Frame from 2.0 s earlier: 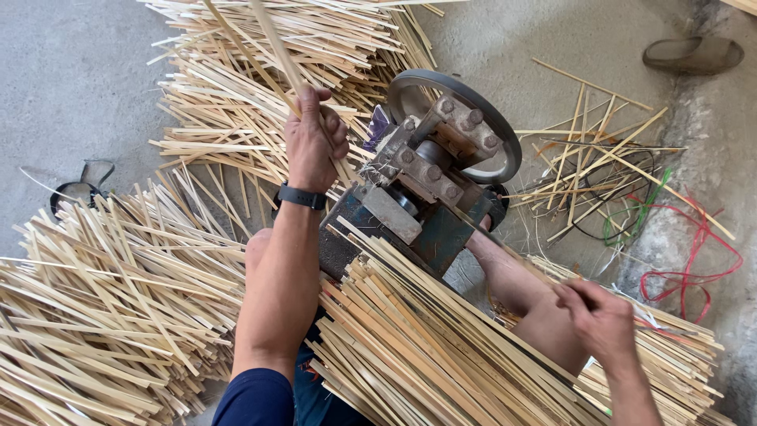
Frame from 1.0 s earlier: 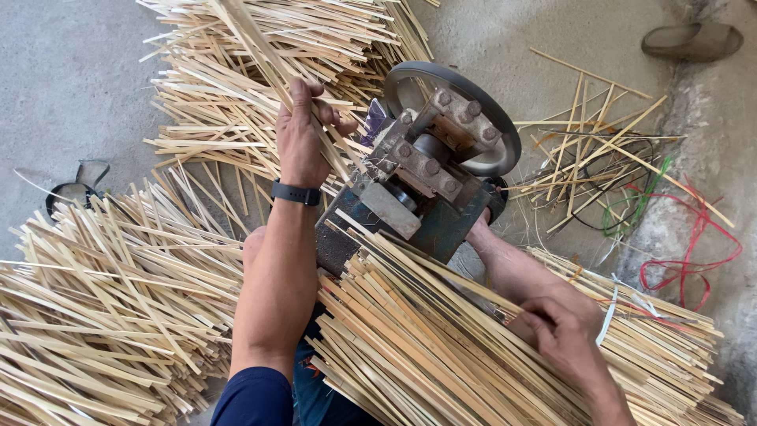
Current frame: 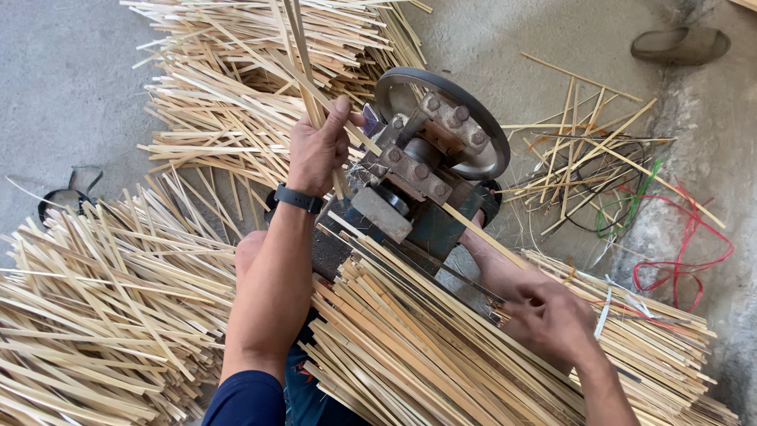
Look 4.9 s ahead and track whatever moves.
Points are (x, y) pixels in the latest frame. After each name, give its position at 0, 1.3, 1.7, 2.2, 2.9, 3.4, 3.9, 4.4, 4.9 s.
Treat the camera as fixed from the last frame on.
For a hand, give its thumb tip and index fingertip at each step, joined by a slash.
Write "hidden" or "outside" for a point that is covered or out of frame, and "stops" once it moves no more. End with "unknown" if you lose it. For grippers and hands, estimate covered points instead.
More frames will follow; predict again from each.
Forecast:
handful of split bamboo strips: (311, 92) (284, 91) (310, 95) (270, 88) (320, 92) (289, 89) (323, 98) (284, 90) (310, 89)
pale bamboo strip: hidden (521, 261) (335, 112) hidden hidden hidden hidden hidden hidden
pale bamboo strip: hidden hidden hidden hidden hidden (531, 258) (361, 129) hidden hidden
left hand: (342, 100)/(349, 116) (289, 84)/(312, 98) (336, 96)/(343, 108) (272, 80)/(296, 92) (353, 99)/(353, 99) (295, 83)/(315, 92) (347, 92)/(350, 97) (302, 82)/(308, 94) (337, 97)/(334, 102)
right hand: (515, 304)/(523, 293) (559, 297)/(563, 284) (505, 296)/(521, 284) (607, 329)/(606, 320) (523, 309)/(535, 290) (594, 319)/(594, 304) (502, 328)/(502, 317) (564, 326)/(563, 315) (536, 286)/(542, 271)

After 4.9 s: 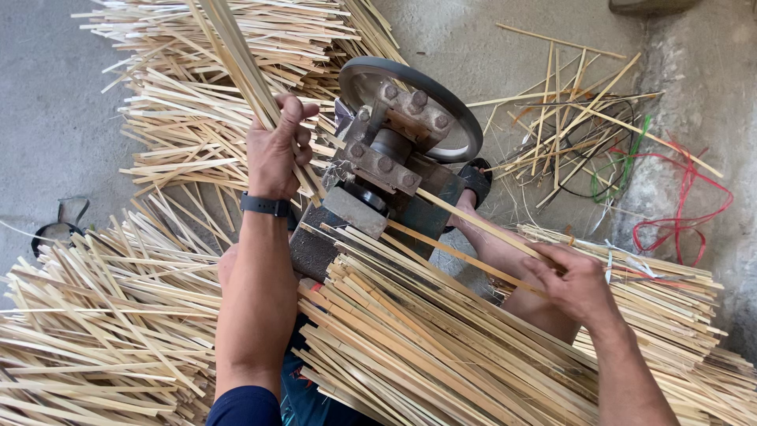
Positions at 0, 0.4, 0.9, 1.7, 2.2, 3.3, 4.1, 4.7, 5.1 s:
handful of split bamboo strips: (263, 95) (259, 96) (227, 100) (230, 99) (263, 94) (218, 96) (275, 96) (254, 100) (259, 105)
orange-tan bamboo strip: (485, 267) (505, 255) hidden hidden hidden hidden hidden hidden hidden
pale bamboo strip: (475, 221) (235, 76) hidden hidden hidden hidden hidden hidden hidden
pale bamboo strip: hidden hidden hidden (495, 234) (248, 77) hidden hidden hidden hidden
dark bamboo strip: hidden hidden hidden hidden hidden hidden (465, 272) (478, 217) (231, 79)
left hand: (291, 99)/(292, 104) (279, 95)/(289, 105) (242, 94)/(254, 102) (241, 91)/(259, 97) (286, 93)/(291, 96) (235, 90)/(249, 93) (300, 97)/(302, 96) (282, 99)/(278, 97) (278, 90)/(283, 94)
right hand: (526, 264)/(531, 248) (551, 289)/(550, 272) (511, 265)/(521, 236) (539, 271)/(539, 255) (525, 296)/(521, 288) (580, 300)/(577, 286) (512, 300)/(508, 291) (506, 242)/(519, 218) (538, 291)/(531, 285)

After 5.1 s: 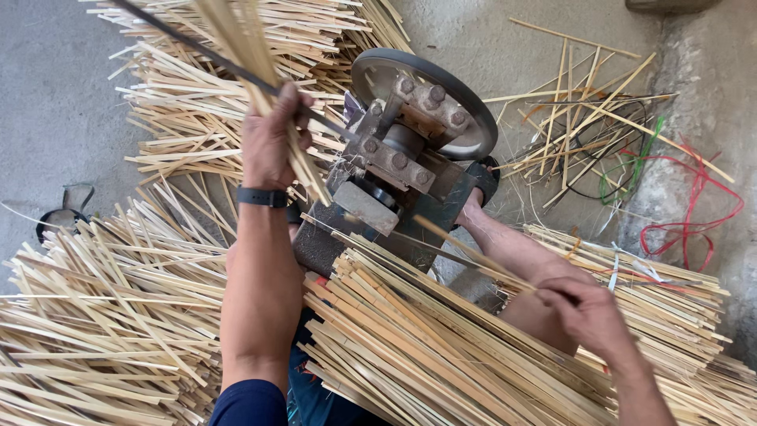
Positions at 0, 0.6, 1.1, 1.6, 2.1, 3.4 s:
handful of split bamboo strips: (270, 101) (224, 92) (274, 91) (239, 87) (288, 95) (284, 97)
tan bamboo strip: (497, 267) (531, 303) (531, 303) hidden hidden hidden
dark bamboo strip: (467, 263) (544, 248) (318, 95) hidden hidden hidden
pale bamboo strip: hidden hidden hidden (520, 250) (332, 124) hidden
left hand: (290, 86)/(294, 90) (249, 83)/(256, 97) (316, 102)/(298, 88) (254, 74)/(266, 84) (318, 87)/(308, 81) (309, 92)/(306, 84)
right hand: (542, 298)/(534, 292) (634, 295)/(631, 293) (559, 285)/(561, 267) (575, 293)/(571, 277) (494, 317)/(492, 305) (518, 321)/(515, 311)

